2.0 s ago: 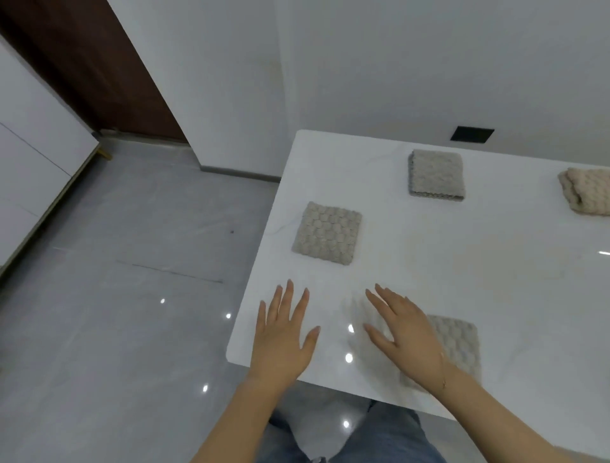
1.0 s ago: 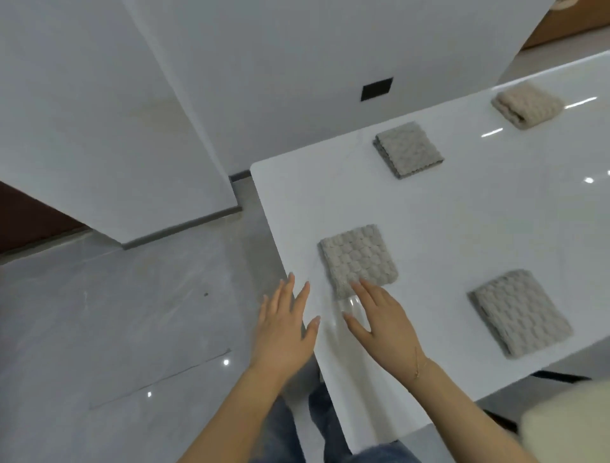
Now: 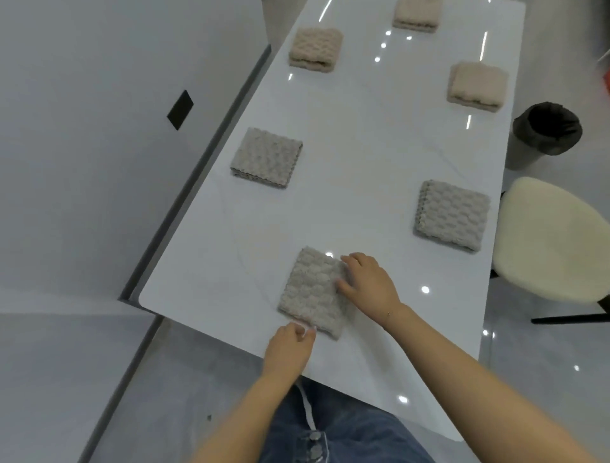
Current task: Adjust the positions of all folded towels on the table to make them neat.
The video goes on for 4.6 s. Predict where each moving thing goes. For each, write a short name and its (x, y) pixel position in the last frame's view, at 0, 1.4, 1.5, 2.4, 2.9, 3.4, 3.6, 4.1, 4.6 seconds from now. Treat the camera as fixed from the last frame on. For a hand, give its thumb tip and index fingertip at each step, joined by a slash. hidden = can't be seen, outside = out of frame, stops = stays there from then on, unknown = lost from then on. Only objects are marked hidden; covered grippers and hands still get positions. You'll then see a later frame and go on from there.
gray folded textured towel: (316, 291) (298, 307) (300, 306) (297, 305) (297, 300) stops
left hand: (315, 327)/(308, 332) (279, 288)/(273, 287) (280, 288)/(276, 286) (283, 261)/(284, 257) (254, 263)/(270, 228) (229, 226)/(250, 200) (207, 201)/(232, 180) (214, 176)/(244, 161) (242, 156)/(274, 159)
right hand: (338, 277)/(343, 257) (323, 310)/(328, 319) (327, 309)/(330, 318) (317, 291)/(337, 270) (292, 291)/(332, 271) (251, 270)/(300, 260) (216, 240)/(262, 237) (218, 218)/(256, 223) (233, 188)/(264, 204)

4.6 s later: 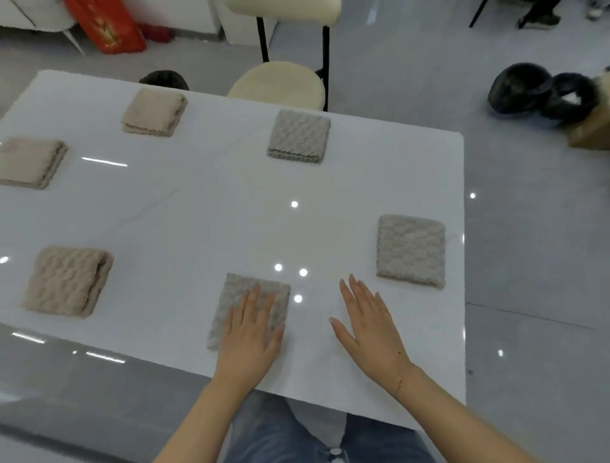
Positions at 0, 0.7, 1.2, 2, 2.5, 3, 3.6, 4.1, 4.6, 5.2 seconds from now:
gray folded textured towel: (250, 312) (257, 311) (255, 299) (257, 322) (255, 320) stops
left hand: (282, 323)/(271, 291) (250, 365)/(263, 330) (243, 319)/(255, 306) (226, 299)/(226, 291) (223, 300)/(220, 285) (237, 321)/(246, 299) (224, 303)/(218, 276) (183, 308)/(176, 271) (86, 315)/(68, 276) (34, 256)/(59, 236)
right hand: (336, 319)/(345, 279) (278, 351)/(314, 320) (292, 331)/(306, 312) (269, 307)/(273, 304) (272, 305)/(285, 299) (275, 320)/(284, 309) (269, 327)/(283, 313) (221, 338)/(255, 297) (141, 323)/(162, 279) (13, 299)/(70, 271)

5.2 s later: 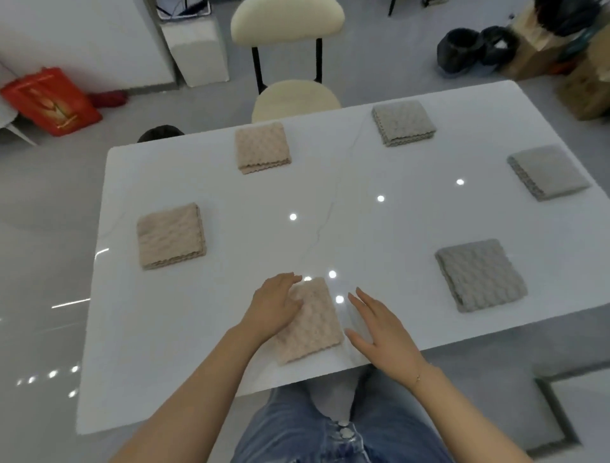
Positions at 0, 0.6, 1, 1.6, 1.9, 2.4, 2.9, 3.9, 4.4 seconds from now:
beige folded textured towel: (307, 320) (306, 335) (300, 320) (312, 316) (304, 320) (307, 325) (298, 320) (299, 322) (306, 322)
left hand: (300, 297)/(300, 273) (301, 316)/(295, 292) (278, 311)/(283, 289) (284, 330)/(266, 337) (286, 341)/(269, 340) (287, 310)/(289, 315) (271, 312)/(248, 308) (269, 316)/(267, 319) (275, 314)/(269, 312)
right hand: (344, 329)/(349, 292) (322, 330)/(332, 327) (318, 304)/(322, 297) (297, 276)/(299, 272) (276, 281)/(275, 274) (308, 303)/(316, 308) (318, 301)/(327, 294) (320, 314)/(328, 312) (325, 312)/(332, 309)

